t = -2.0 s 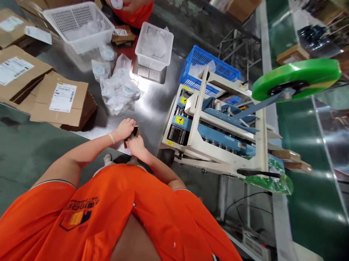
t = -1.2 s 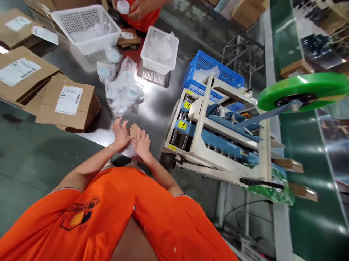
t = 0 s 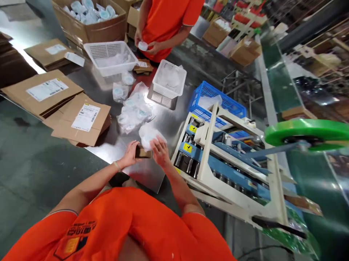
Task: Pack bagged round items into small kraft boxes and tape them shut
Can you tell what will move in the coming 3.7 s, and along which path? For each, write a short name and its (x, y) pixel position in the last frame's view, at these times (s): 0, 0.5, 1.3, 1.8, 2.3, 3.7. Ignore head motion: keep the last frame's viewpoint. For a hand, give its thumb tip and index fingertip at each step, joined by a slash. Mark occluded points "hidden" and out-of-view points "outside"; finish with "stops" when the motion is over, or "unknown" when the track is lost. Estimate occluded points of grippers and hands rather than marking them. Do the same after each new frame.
bagged round item with blue centre: (151, 136) (149, 142) (145, 153) (140, 152) hidden hidden
left hand: (141, 160)/(140, 142) (145, 158)/(143, 151) (145, 160)/(147, 147) (137, 151)/(135, 141) (140, 150)/(138, 139) (192, 148)/(197, 133)
right hand: (151, 147)/(145, 141) (138, 148)/(138, 149) (150, 152)/(150, 152) (146, 158)/(143, 160) (146, 154)/(143, 147) (160, 159)/(160, 157)

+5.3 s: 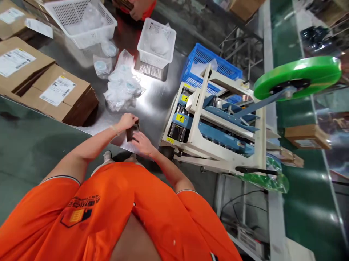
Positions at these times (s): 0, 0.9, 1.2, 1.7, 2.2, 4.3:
small kraft box: (133, 132) (135, 133) (132, 129) (128, 123) (113, 118) (128, 122)
left hand: (135, 117)/(134, 120) (133, 129)/(132, 129) (136, 120)/(131, 119) (127, 125)/(119, 119) (115, 129)/(110, 113) (127, 120)/(125, 116)
right hand: (134, 141)/(131, 140) (132, 133)/(139, 122) (129, 137)/(135, 124) (132, 125)/(135, 119) (109, 100)/(108, 92) (134, 126)/(131, 118)

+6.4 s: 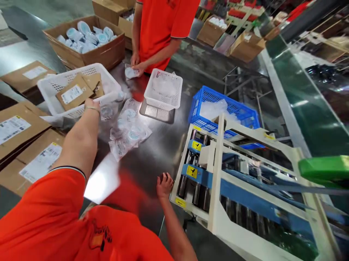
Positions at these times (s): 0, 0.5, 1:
large white perforated basket: (79, 91) (162, 150) hidden
bunch of small flat kraft boxes: (79, 91) (164, 152) (165, 190)
left hand: (112, 91)/(106, 90) (145, 159)/(141, 162) (158, 173)/(168, 152)
right hand: (160, 175)/(161, 174) (182, 150)/(184, 148) unknown

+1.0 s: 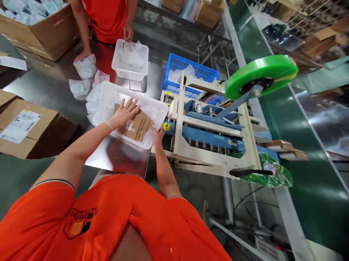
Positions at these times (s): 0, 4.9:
bunch of small flat kraft boxes: (133, 123) (90, 131)
left hand: (133, 125)/(138, 106) (128, 151)/(124, 138)

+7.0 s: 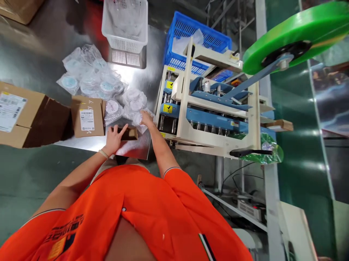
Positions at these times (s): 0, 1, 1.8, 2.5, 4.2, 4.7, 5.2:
small kraft box: (128, 134) (135, 130) (132, 132) (132, 132) hidden hidden hidden
small kraft box: hidden hidden hidden hidden (89, 115) (110, 116) (131, 128)
bagged round white item: (141, 120) hidden (129, 134) (132, 129) hidden hidden hidden
left hand: (127, 140)/(126, 124) (133, 137)/(132, 133) (122, 134)/(123, 125) (127, 131)/(129, 125) (96, 120)/(87, 116) (99, 128)/(93, 120) (126, 122)/(122, 130)

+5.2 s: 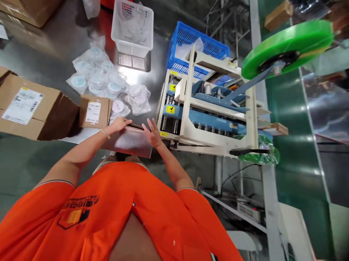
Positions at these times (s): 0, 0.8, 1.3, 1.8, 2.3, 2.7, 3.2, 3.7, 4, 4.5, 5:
small kraft box: (136, 127) (150, 126) (151, 123) (130, 123) (131, 127) (130, 127) (131, 131) (131, 130) (135, 129) (132, 129) (136, 129)
bagged round white item: (139, 96) (139, 96) (139, 96) (139, 96) (136, 98) (140, 101) (138, 112) (136, 123) (135, 130) (133, 129) hidden
right hand: (144, 132)/(140, 127) (145, 134)/(142, 132) (145, 127)/(152, 116) (135, 126)/(136, 127) (132, 95)/(135, 89) (140, 100)/(142, 91) unknown

